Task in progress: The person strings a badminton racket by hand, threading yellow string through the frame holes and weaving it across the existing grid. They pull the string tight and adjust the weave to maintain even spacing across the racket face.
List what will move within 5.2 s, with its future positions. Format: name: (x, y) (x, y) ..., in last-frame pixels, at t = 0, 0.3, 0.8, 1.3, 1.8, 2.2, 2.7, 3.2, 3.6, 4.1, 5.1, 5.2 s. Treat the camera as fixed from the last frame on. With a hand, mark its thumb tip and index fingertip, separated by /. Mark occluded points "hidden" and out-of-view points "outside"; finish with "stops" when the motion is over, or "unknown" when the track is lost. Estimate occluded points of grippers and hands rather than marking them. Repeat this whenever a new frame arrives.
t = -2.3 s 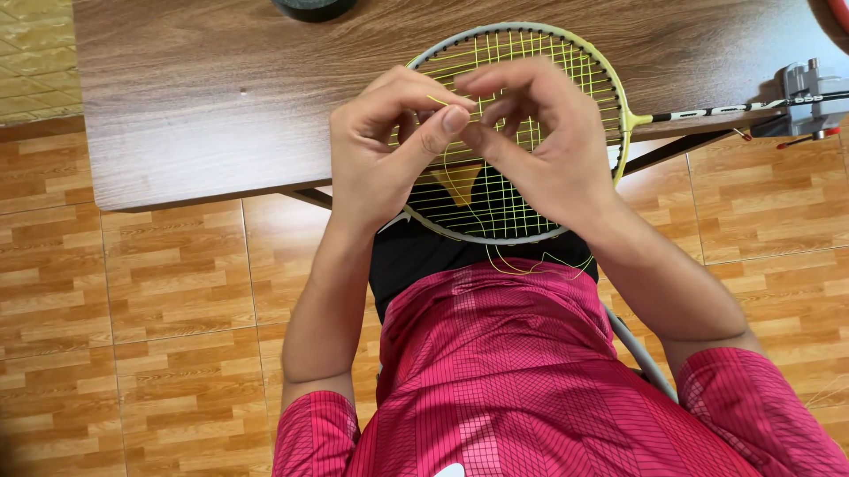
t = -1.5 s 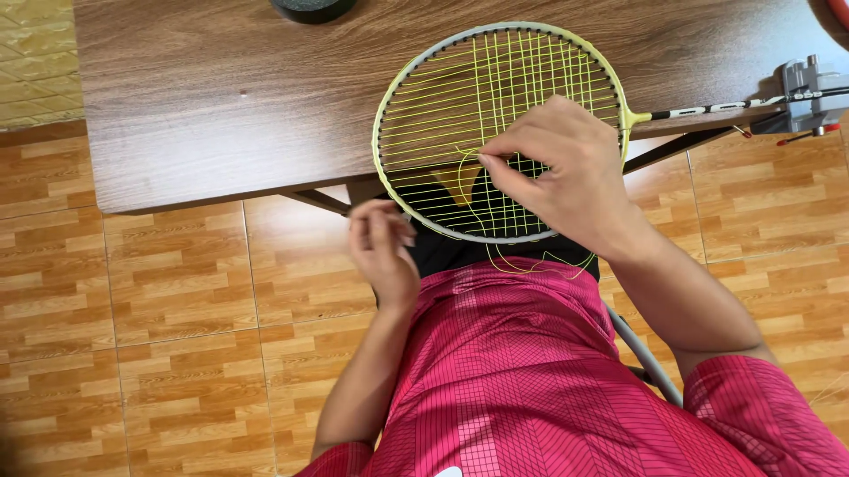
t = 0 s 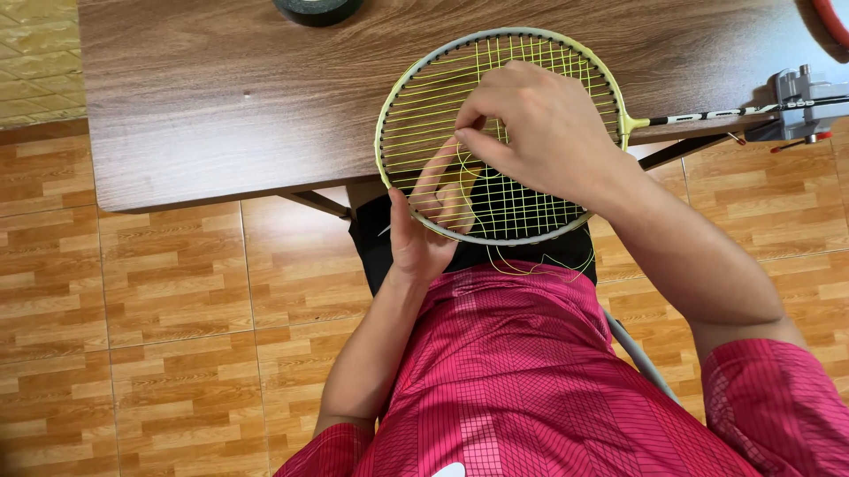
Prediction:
loose yellow racket string: (463, 183) (467, 161) (460, 164) (455, 151) (464, 162) stops
left hand: (387, 191)/(458, 143) (390, 188)/(457, 150) (445, 120)/(432, 88) (440, 56)/(436, 54) (426, 91)/(421, 92) (367, 212)/(371, 205) (415, 220)/(459, 162) (400, 213)/(458, 133) (392, 202)/(454, 132) (386, 204)/(447, 167) (448, 99)/(450, 96) (442, 108)/(442, 105)
right hand: (464, 137)/(473, 126) (487, 69)/(496, 70) (491, 33)/(502, 46) (459, 93)/(461, 92) (496, 125)/(506, 123) (497, 135)/(510, 134) (494, 142)/(507, 138) (490, 155)/(498, 148) (490, 156)/(500, 151) (485, 141)/(497, 143) stops

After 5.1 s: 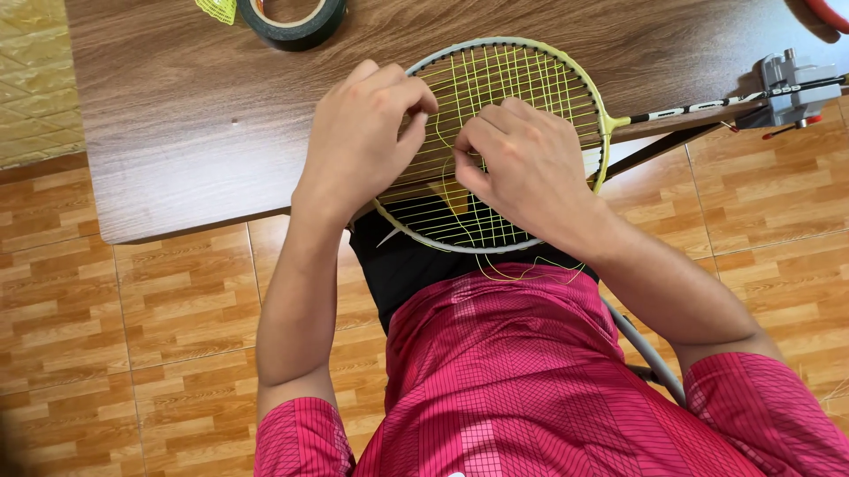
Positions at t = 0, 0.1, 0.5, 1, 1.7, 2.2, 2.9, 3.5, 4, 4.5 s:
loose yellow racket string: (444, 179) (444, 179) (444, 180) (444, 182) (427, 166) (429, 169) (457, 164) stops
left hand: (423, 113)/(424, 110) (417, 122)/(417, 120) (431, 126)/(419, 130) (449, 127)/(434, 128) (413, 28)/(403, 39) (456, 135)/(465, 107) (489, 95)/(488, 86) outside/(428, 5) outside/(386, 11) (444, 67)/(434, 71)
right hand: (460, 151)/(474, 152) (460, 153)/(472, 152) (461, 161)/(470, 157) (460, 160)/(472, 156) (426, 81)/(421, 72) (487, 45)/(486, 44) (517, 48)/(506, 33) (446, 11)/(435, 18) (455, 18)/(463, 29) (465, 119)/(477, 115)

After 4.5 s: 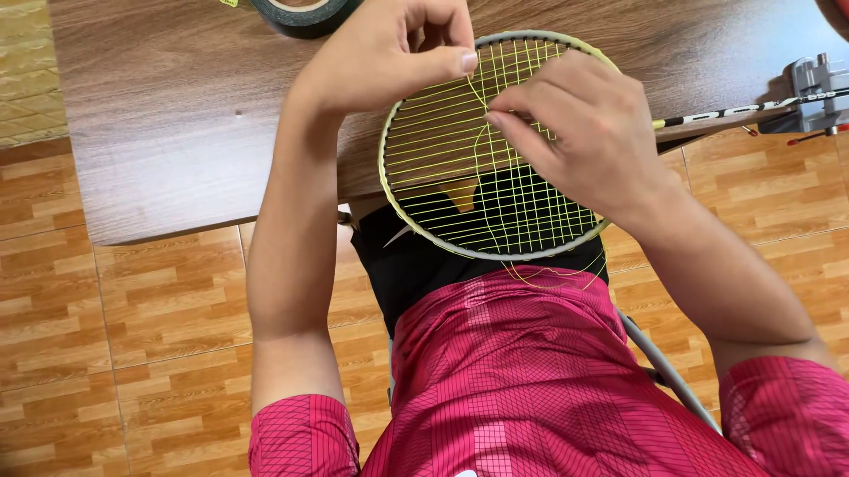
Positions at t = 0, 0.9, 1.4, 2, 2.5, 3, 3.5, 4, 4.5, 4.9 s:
left hand: (473, 62)/(460, 65) (475, 45)/outside (483, 61)/(487, 6) (471, 107)/(498, 7) (478, 99)/(500, 12) (474, 97)/(503, 14) (463, 93)/(502, 8) (474, 35)/(496, 2) (476, 31)/(476, 38) (467, 9)/(475, 12)
right hand: (494, 117)/(507, 114) (501, 140)/(509, 134) (499, 135)/(507, 132) (499, 141)/(510, 137) (498, 129)/(511, 130) (493, 92)/(513, 89) (476, 103)/(491, 89) outside/(520, 7) outside/(543, 3) outside/(489, 5)

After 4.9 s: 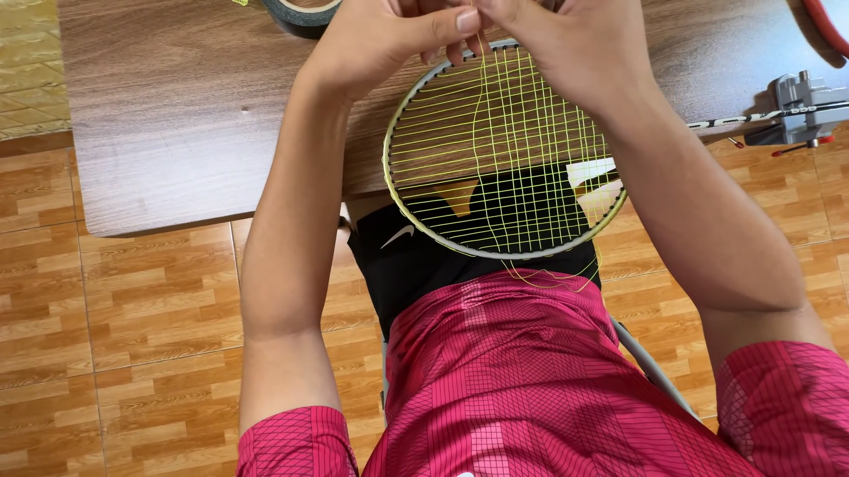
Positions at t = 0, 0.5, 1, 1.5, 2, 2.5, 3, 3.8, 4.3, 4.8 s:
left hand: (476, 18)/(482, 22) (480, 36)/(485, 18) (472, 60)/(475, 39) (479, 46)/(481, 16) (477, 83)/(495, 26) (473, 88)/(500, 20) (470, 89)/(500, 35) (461, 95)/(466, 82) (465, 6)/(459, 16) outside/(469, 10)
right hand: outside/(495, 17) outside/(480, 23) (492, 49)/(496, 58) (500, 119)/(509, 117) (505, 111)/(513, 112) (504, 114)/(514, 115) (490, 105)/(504, 107) (486, 106)/(501, 106) (492, 30)/(499, 26) outside/(484, 1)

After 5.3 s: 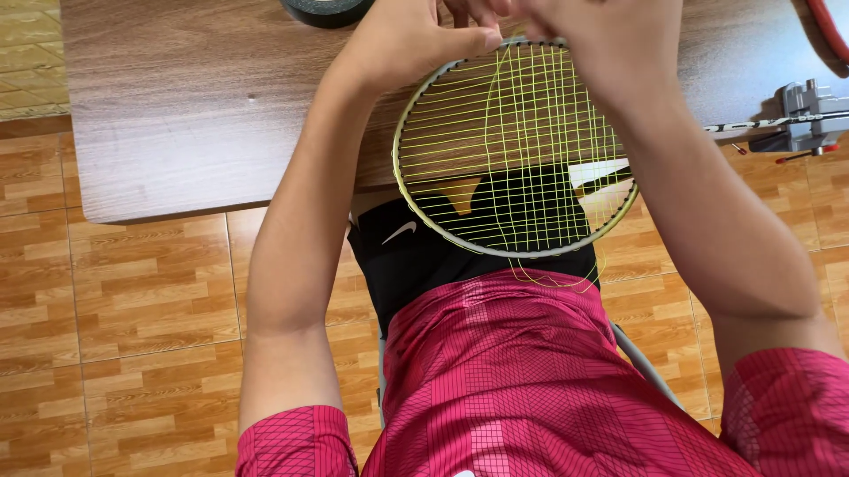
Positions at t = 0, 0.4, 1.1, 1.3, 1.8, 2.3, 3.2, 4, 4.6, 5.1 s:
left hand: (497, 37)/(495, 20) (482, 41)/(489, 14) (479, 75)/(502, 26) (478, 76)/(500, 26) (480, 72)/(507, 27) (481, 69)/(507, 23) (478, 63)/(506, 18) (484, 58)/(502, 11) stops

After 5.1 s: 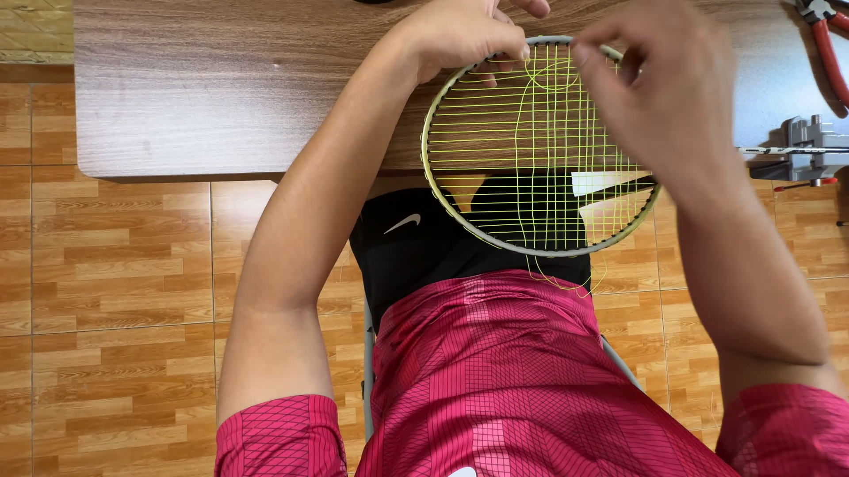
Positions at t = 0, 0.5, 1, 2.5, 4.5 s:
left hand: (524, 56)/(540, 11) (522, 52)/(541, 6) (523, 54)/(540, 6) (521, 55)/(540, 13) outside/(540, 7)
right hand: (575, 52)/(585, 54) (541, 91)/(556, 74) (556, 92)/(569, 95) (547, 71)/(561, 77) outside/(551, 4)

